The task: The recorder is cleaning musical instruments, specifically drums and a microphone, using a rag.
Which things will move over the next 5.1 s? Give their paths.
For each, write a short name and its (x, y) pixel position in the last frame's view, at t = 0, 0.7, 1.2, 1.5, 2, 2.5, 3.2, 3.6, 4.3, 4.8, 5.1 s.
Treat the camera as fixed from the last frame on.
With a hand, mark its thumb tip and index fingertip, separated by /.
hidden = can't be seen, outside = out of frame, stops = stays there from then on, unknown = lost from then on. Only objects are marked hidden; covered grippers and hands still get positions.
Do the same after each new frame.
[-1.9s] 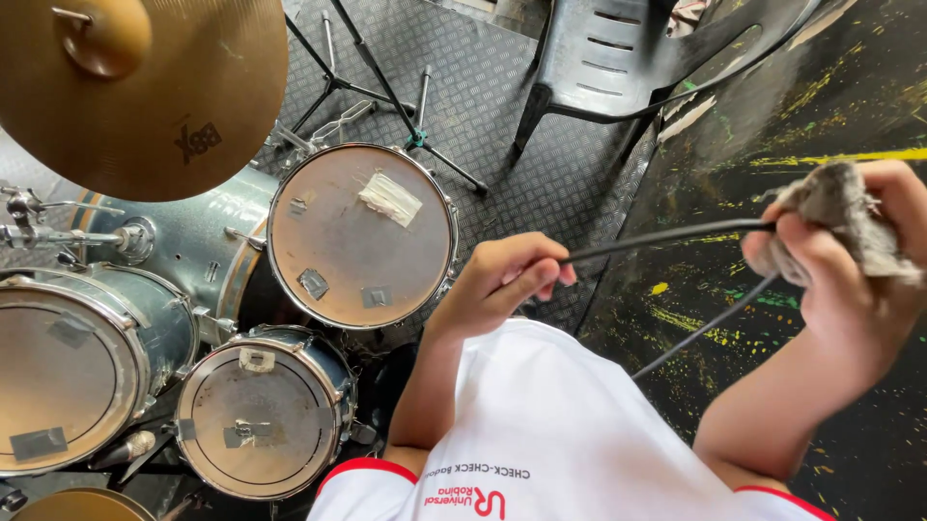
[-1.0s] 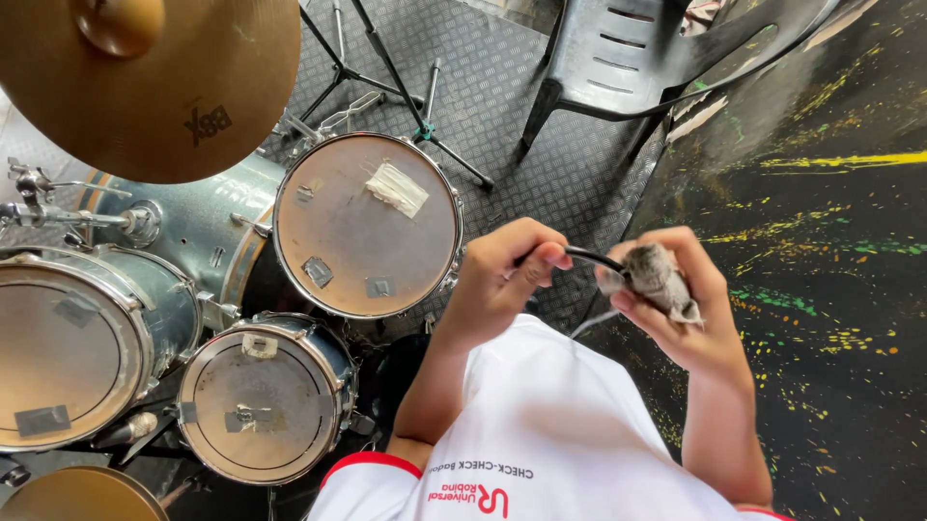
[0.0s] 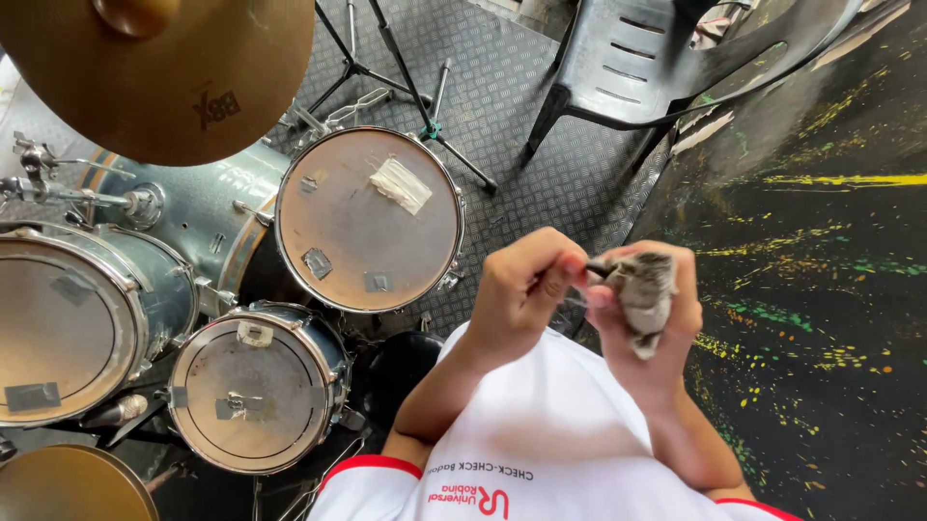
grey cleaning rag: (643, 294) (668, 291) (871, 271) (806, 286) (620, 304) (705, 244) (614, 274) (635, 291) (776, 240) (562, 254) (616, 231)
black microphone cable: (594, 269) (596, 267) (689, 293) (649, 292) (564, 250) (597, 271) (542, 276) (562, 256) (632, 265) (525, 277) (546, 251)
drum microphone with rim clip: hidden hidden hidden (532, 249) (508, 292) hidden hidden (514, 277) (583, 264) hidden hidden
left hand: (587, 267)/(587, 274) (576, 247)/(568, 268) (605, 295)/(602, 298) (618, 298)/(607, 300) (524, 224)/(529, 246) (608, 273)/(599, 268) (574, 272)/(571, 269) (500, 231)/(508, 248) (578, 298)/(580, 287) (554, 279)/(552, 262) (524, 261)/(518, 246)
right hand: (592, 291)/(635, 258) (633, 279)/(669, 233) (839, 256)/(828, 243) (746, 291)/(787, 233) (583, 319)/(598, 299) (636, 250)/(654, 247) (565, 275)/(587, 249) (594, 307)/(609, 287) (707, 244)/(722, 218) (529, 266)/(543, 233) (580, 241)/(587, 230)

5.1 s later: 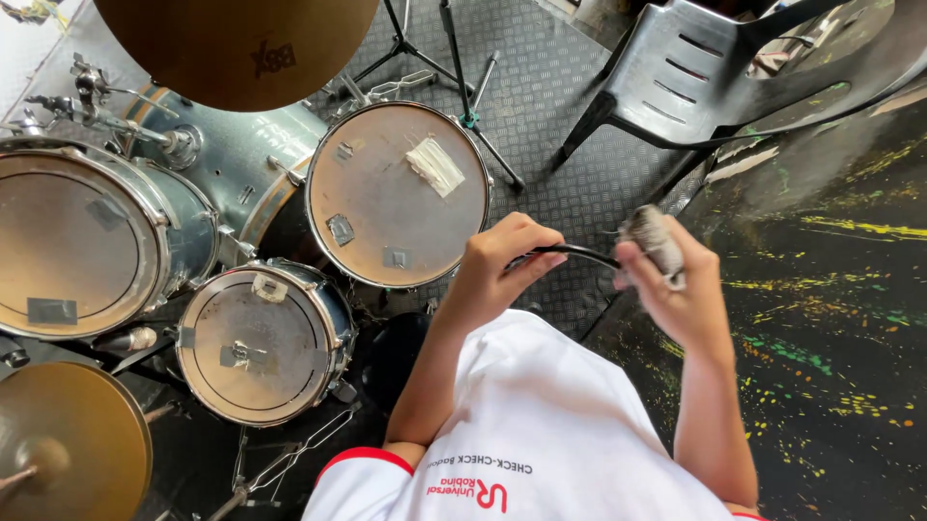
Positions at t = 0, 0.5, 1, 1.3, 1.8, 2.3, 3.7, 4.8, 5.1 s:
grey cleaning rag: (655, 243) (565, 233) (567, 198) (532, 195) (575, 207) (691, 144) (517, 91) (480, 123) (477, 128)
black microphone cable: (582, 252) (578, 266) (512, 277) (486, 276) (488, 270) hidden hidden hidden hidden
drum microphone with rim clip: hidden hidden (529, 86) (494, 108) (519, 131) (676, 69) (516, 56) (511, 93) (509, 88)
left hand: (560, 257)/(557, 242) (565, 272)/(564, 254) (508, 230)/(517, 217) (495, 198)/(498, 163) (502, 204)/(511, 172) (639, 146)/(645, 122) (480, 91)/(478, 92) (491, 139)/(489, 132) (482, 142)/(484, 121)
right hand: (617, 248)/(625, 239) (535, 248)/(510, 198) (528, 164)/(540, 139) (501, 191)/(503, 169) (545, 210)/(541, 174) (659, 138)/(665, 118) (509, 106)/(490, 79) (472, 129)/(464, 115) (471, 130)/(459, 120)

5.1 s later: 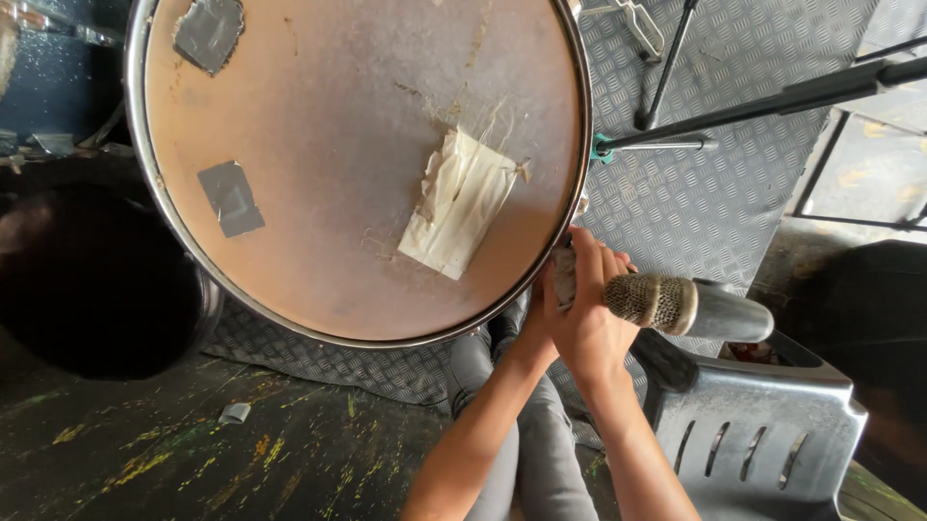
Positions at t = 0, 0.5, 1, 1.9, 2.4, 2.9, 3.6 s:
grey cleaning rag: (563, 278) (580, 355) (617, 339) (581, 307) (611, 269) (587, 269) (570, 277)
drum microphone with rim clip: (675, 305) (674, 306) (663, 308) (676, 298) (706, 226) (705, 258) (670, 319)
left hand: (549, 252)/(591, 243) (587, 258)/(595, 255) (588, 249)/(604, 246) (573, 242)/(592, 241) (591, 267)/(589, 253) (594, 286)/(565, 230) (549, 240)/(560, 218)
right hand: (555, 260)/(570, 230) (551, 339)/(569, 315) (607, 306)/(677, 296) (598, 264)/(598, 250) (602, 242)/(601, 249) (596, 248)/(597, 227) (591, 255)/(598, 245)

